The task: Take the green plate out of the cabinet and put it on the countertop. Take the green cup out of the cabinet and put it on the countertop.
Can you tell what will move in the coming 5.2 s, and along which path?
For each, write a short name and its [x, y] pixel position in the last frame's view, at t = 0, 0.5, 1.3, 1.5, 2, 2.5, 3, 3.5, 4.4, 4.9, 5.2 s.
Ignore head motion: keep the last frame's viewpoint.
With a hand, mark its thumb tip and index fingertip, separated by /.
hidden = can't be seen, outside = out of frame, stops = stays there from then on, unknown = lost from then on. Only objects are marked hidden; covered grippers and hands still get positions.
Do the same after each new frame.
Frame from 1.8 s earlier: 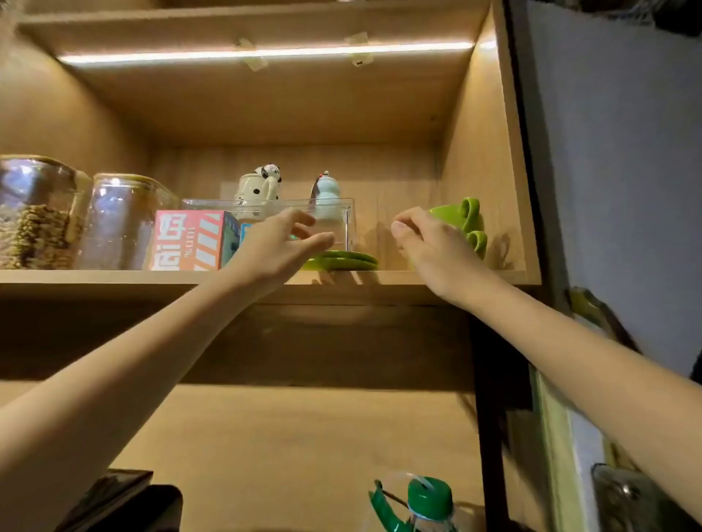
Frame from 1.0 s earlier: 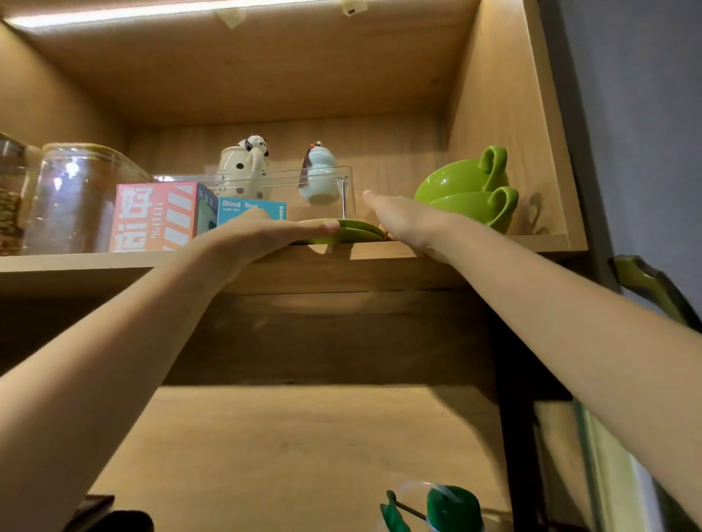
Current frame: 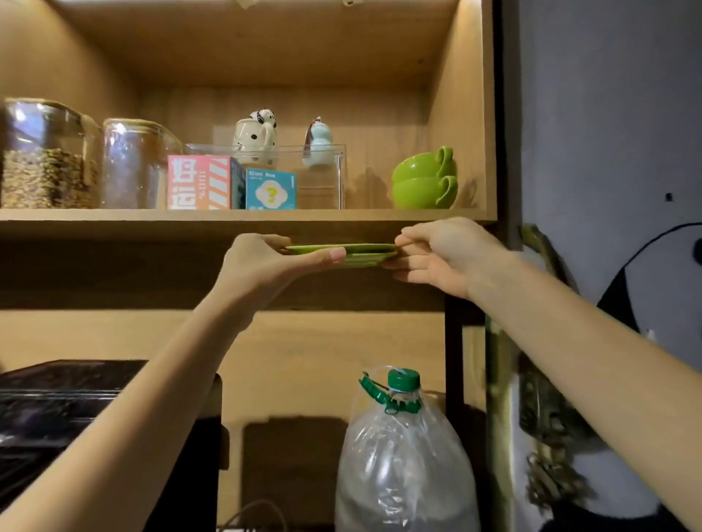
green saucer: [342, 249] [351, 476] outside outside outside outside outside stops
green saucer: [349, 260] [348, 517] outside outside outside outside outside stops
green cup: [422, 168] [422, 168] [422, 168] [422, 168] [422, 168] [422, 168] [422, 168] [422, 168] [422, 168] [428, 166] [430, 155]
left hand: [345, 248]/[310, 248] outside/[292, 419] outside outside outside outside outside [399, 414]/[389, 397] [437, 174]/[410, 180] [439, 186]/[414, 196] [456, 179]/[411, 188]
right hand: [400, 236]/[388, 241] [411, 472]/[406, 456] outside outside outside outside outside [421, 423]/[418, 396] [473, 150]/[463, 156] [459, 155]/[453, 170] [464, 143]/[455, 161]

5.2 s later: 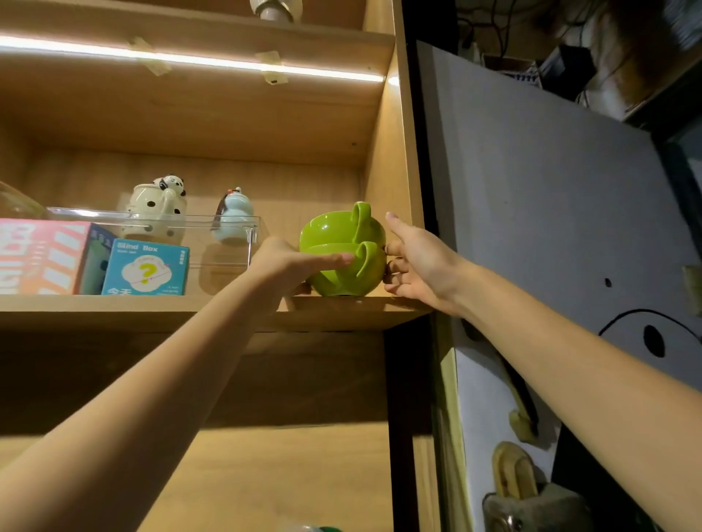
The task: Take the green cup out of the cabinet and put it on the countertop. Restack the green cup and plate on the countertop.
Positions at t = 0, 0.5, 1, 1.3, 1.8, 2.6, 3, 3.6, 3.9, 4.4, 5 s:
green cup: [341, 229] [327, 251] outside hidden hidden hidden hidden hidden hidden hidden hidden
green cup: [346, 273] [332, 317] outside hidden hidden hidden hidden hidden hidden hidden hidden
left hand: [367, 259]/[325, 268] [350, 293]/[312, 307] outside unknown
right hand: [381, 216]/[379, 238] [406, 234]/[386, 276] outside unknown

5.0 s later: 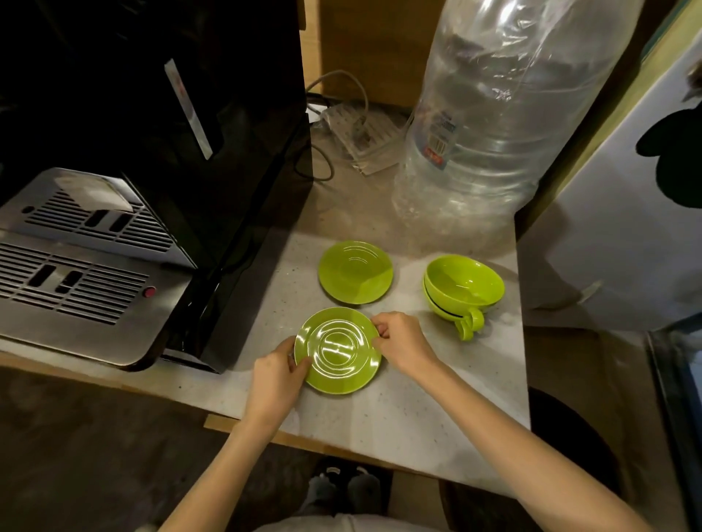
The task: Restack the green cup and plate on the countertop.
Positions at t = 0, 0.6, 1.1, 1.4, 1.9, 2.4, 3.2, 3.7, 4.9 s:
green cup: [464, 283] [464, 283] [463, 283] [464, 281] [401, 240] [360, 254] stops
green cup: [454, 312] [454, 312] [454, 312] [454, 312] [454, 312] [454, 312] [454, 312] [458, 287] [338, 314]
left hand: [310, 352]/[304, 330] [376, 299]/[368, 288] [441, 279]/[431, 276] [432, 286]/[442, 284] [368, 251]/[376, 236] [334, 266]/[329, 251] [357, 242]/[356, 239] [437, 293]/[427, 281] [310, 337]/[307, 311]
right hand: [379, 337]/[371, 336] [415, 283]/[411, 274] [495, 290]/[494, 292] [499, 292]/[494, 292] [435, 250]/[433, 246] [389, 260]/[392, 254] [430, 246]/[423, 248] [487, 301]/[485, 295] [376, 319]/[369, 315]

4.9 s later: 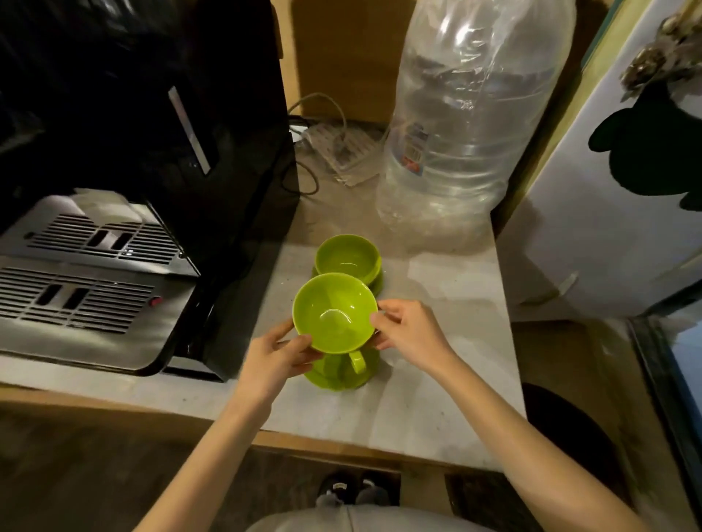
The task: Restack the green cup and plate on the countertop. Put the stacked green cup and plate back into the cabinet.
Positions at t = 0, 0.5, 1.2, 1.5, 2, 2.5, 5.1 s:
green saucer: [340, 367] [340, 367] [340, 367] [337, 377] [349, 378] [392, 301] hidden
green cup: [335, 313] [334, 339] [337, 338] [337, 338] [350, 338] [410, 251] hidden
left hand: [310, 336]/[304, 313] [311, 361]/[306, 340] [297, 356]/[302, 369] [306, 368]/[304, 370] [317, 363]/[319, 362] [365, 279]/[367, 279] unknown
right hand: [370, 315]/[363, 313] [367, 338]/[364, 332] [386, 329]/[379, 352] [376, 349]/[374, 351] [383, 357]/[388, 357] [451, 285]/[451, 283] unknown

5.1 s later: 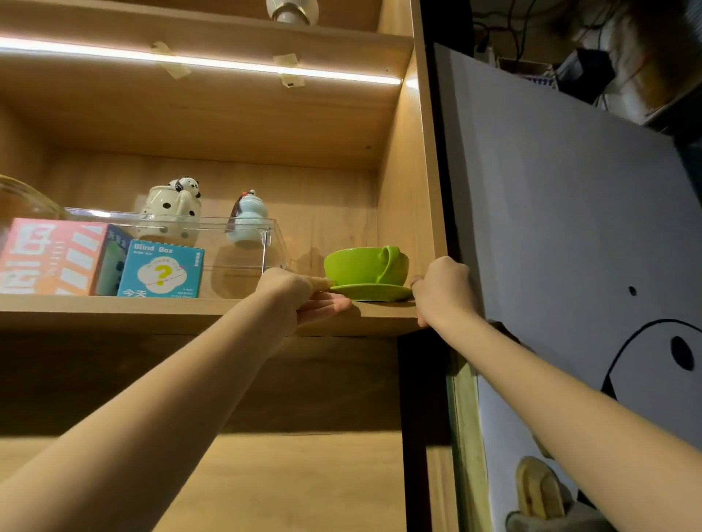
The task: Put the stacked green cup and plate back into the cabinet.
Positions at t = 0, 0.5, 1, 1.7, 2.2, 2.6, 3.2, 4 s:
left hand: [334, 285]/[336, 299] [363, 348]/[343, 274] [370, 351]/[353, 285] [336, 399]/[340, 333] outside unknown
right hand: [419, 275]/[420, 292] [388, 340]/[400, 279] [384, 329]/[406, 277] [403, 346]/[409, 291] outside unknown

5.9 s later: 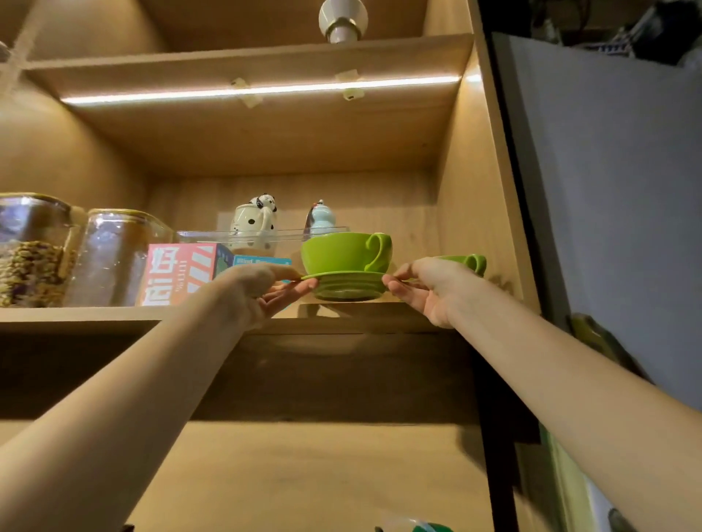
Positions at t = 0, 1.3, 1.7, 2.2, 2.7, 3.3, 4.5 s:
green saucer: [347, 285] [338, 297] stops
green cup: [344, 253] [336, 272] [335, 273] [335, 274] [337, 275] stops
green cup: [461, 264] [461, 264] [461, 264] [461, 264] [461, 264] [445, 272] [446, 270]
left hand: [308, 285]/[307, 290] [304, 297]/[303, 287] [307, 317]/[300, 275] [330, 322]/[316, 271] [336, 322]/[318, 272] [429, 305]/[418, 290] [484, 322]/[461, 267]
right hand: [398, 281]/[397, 274] [372, 307]/[371, 271] [359, 316]/[368, 274] [356, 311]/[372, 302] [352, 300]/[372, 300] [467, 301]/[463, 265] [468, 318]/[478, 280]

